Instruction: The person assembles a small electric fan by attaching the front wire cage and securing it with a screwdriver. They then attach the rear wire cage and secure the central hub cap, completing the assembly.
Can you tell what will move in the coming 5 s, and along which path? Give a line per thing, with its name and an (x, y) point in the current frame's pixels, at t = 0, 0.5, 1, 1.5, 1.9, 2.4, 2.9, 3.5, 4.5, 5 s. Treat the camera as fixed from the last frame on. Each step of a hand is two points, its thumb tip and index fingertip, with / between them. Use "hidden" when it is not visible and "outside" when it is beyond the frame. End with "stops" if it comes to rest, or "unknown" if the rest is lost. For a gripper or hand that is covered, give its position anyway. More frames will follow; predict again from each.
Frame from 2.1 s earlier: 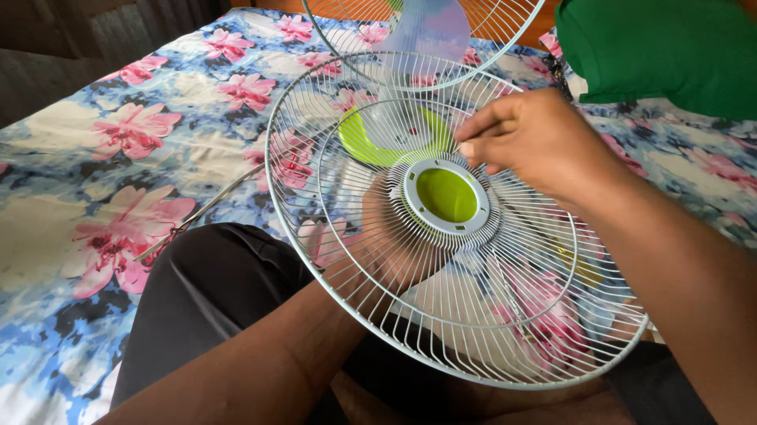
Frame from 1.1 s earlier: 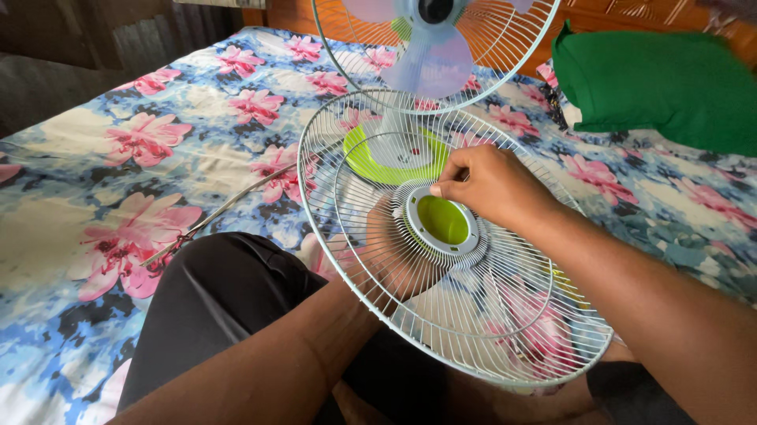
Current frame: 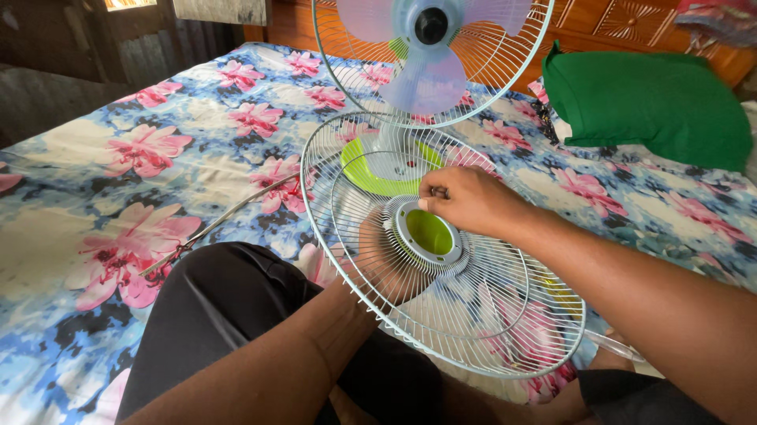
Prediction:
white wire fan cage with green hub: (429, 235) (420, 234) (396, 212) (389, 207) (406, 213) (412, 214) (416, 218) (420, 221) (427, 229) (433, 231)
slim silver screwdriver: (499, 325) (499, 325) (499, 325) (539, 276) (491, 176) (477, 179) (493, 184) (497, 190) (510, 203) (515, 216)
left hand: (392, 202)/(434, 200) (382, 204)/(425, 199) (358, 183)/(397, 173) (344, 179)/(386, 171) (371, 177)/(415, 176) (379, 179)/(425, 185) (390, 179)/(427, 185) (396, 178)/(432, 185) (408, 184)/(440, 194) (418, 193)/(444, 205)
right hand: (423, 205)/(430, 198) (505, 183)/(505, 193) (527, 263)/(541, 268) (530, 278)/(531, 285) (495, 191)/(490, 176) (483, 191)/(480, 175) (498, 198)/(494, 182) (501, 201)/(498, 185) (512, 217)/(509, 203) (510, 216)/(511, 226)

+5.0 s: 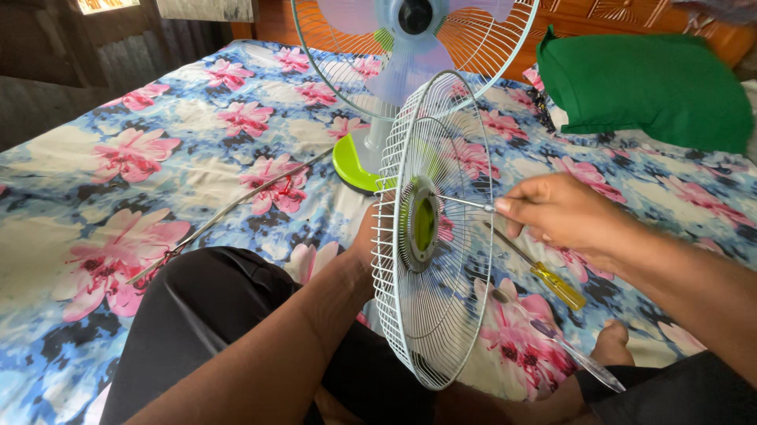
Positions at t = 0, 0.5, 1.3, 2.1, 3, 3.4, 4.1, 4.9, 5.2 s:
white wire fan cage with green hub: (422, 224) (430, 224) (437, 227) (438, 227) (411, 208) (392, 185) (372, 178) (361, 177) (385, 189)
slim silver screwdriver: (492, 209) (498, 210) (507, 214) (495, 205) (583, 236) (569, 238) (576, 240) (588, 185) (519, 167)
left hand: (405, 186)/(433, 197) (421, 188)/(442, 206) (425, 189)/(446, 208) (427, 196)/(449, 213) (373, 180)/(413, 173) (342, 163)/(391, 144) (320, 165)/(372, 138) (301, 161)/(365, 137) (333, 168)/(387, 150)
right hand: (501, 207)/(502, 217) (509, 203)/(504, 222) (500, 214)/(496, 218) (492, 206)/(496, 216) (557, 191)/(554, 207) (539, 187)/(531, 195) (535, 209)/(538, 223) (555, 185)/(561, 184) (492, 178)/(487, 169)

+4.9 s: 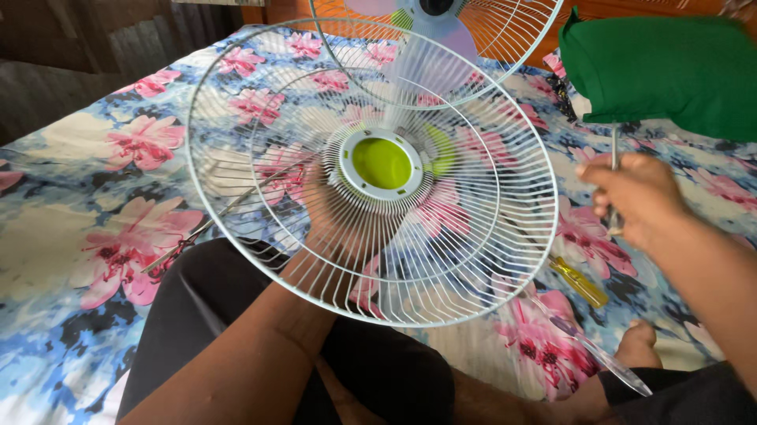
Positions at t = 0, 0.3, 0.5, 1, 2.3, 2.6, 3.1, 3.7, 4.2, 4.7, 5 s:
white wire fan cage with green hub: (381, 165) (405, 178) (416, 187) (425, 193) (432, 197) (432, 199) (428, 210) (424, 204) (426, 206) (438, 218) (439, 221)
slim silver screwdriver: (615, 177) (545, 157) (487, 167) (483, 179) (481, 189) (472, 197) (543, 229) (523, 233) (519, 234) (510, 250) (507, 254)
left hand: (319, 148)/(385, 123) (351, 156)/(407, 137) (366, 159)/(418, 147) (378, 163)/(424, 158) (389, 160)/(430, 159) (393, 157)/(444, 164) (391, 174)/(429, 175) (396, 163)/(439, 176) (397, 164)/(441, 178) (421, 176)/(448, 196) (418, 181)/(449, 196)
right hand: (580, 176)/(588, 175) (518, 168)/(512, 158) (472, 197)/(467, 191) (469, 206)/(464, 201) (464, 215)/(473, 208) (460, 215)/(485, 223) (537, 222)/(523, 202) (519, 247)/(510, 231) (520, 245)/(507, 227) (523, 252)/(513, 243) (512, 261)/(511, 256)

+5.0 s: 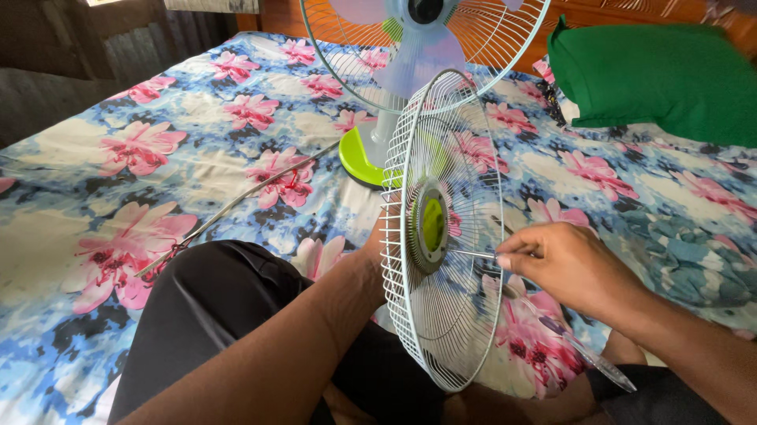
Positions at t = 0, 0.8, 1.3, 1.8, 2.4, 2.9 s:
slim silver screwdriver: (498, 257) (502, 275) (494, 269) (513, 278) (491, 268) (549, 226)
left hand: (410, 186)/(440, 201) (401, 188)/(447, 204) (406, 187)/(451, 201) (416, 187)/(456, 209) (418, 187)/(453, 198) (395, 189)/(443, 206)
right hand: (502, 264)/(502, 259) (499, 265)/(504, 276) (497, 272)/(498, 269) (500, 267)/(498, 276) (492, 264)/(489, 263) (524, 225)/(537, 243)

